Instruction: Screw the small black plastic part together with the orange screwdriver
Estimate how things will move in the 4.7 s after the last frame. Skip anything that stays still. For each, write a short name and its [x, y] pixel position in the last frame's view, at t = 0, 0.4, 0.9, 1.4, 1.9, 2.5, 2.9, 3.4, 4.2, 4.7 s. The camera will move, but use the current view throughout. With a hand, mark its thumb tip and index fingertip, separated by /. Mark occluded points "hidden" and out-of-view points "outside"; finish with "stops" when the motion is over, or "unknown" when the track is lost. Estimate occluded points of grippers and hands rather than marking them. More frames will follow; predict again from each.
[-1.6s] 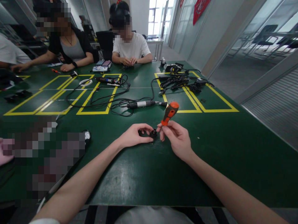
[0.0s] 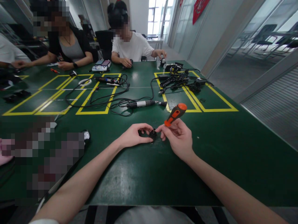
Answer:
left hand: [153, 141]/[154, 132] [153, 142]/[154, 132] [154, 141]/[154, 132] [153, 141]/[154, 133] [152, 139]/[154, 132] [148, 127]/[153, 133] [149, 133]/[154, 133] [153, 141]/[154, 133] stops
right hand: [161, 127]/[165, 128] [160, 126]/[161, 129] [163, 126]/[161, 128] [162, 127]/[161, 131] [162, 127]/[160, 131] [162, 125]/[159, 130] [160, 127]/[159, 131] [158, 129]/[160, 130] stops

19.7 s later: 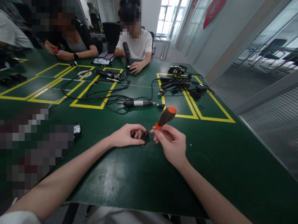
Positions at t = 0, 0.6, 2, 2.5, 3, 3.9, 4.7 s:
orange and black screwdriver: [163, 120] [161, 124] [164, 124] [166, 111] [148, 125] stops
left hand: [146, 143]/[147, 135] [145, 143]/[146, 135] [145, 143]/[147, 135] [146, 142]/[148, 134] [146, 138]/[145, 138] [146, 137]/[143, 139] [143, 133]/[139, 136]
right hand: [153, 131]/[153, 132] [150, 133]/[153, 132] [151, 133]/[151, 134] [159, 122]/[163, 119] [154, 132]/[151, 131] [148, 133]/[146, 135] [146, 135]/[144, 139]

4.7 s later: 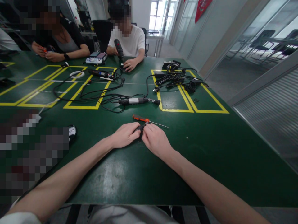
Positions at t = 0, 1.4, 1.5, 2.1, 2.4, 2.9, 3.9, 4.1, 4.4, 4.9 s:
small black plastic part: [141, 131] [141, 127] [144, 126] [145, 129] [146, 129] [166, 135] [236, 135] stops
left hand: [140, 131]/[137, 134] [141, 135]/[143, 124] [140, 133]/[142, 124] [138, 129]/[141, 127] [131, 127]/[140, 126] [134, 127]/[141, 127] stops
right hand: [144, 132]/[142, 137] [145, 127]/[145, 124] [149, 125]/[149, 123] [150, 138]/[151, 134] [143, 137]/[142, 128] [162, 139]/[161, 136] [228, 133]/[237, 130] [173, 147]/[171, 142] [136, 142]/[135, 141] [175, 132]/[173, 135]

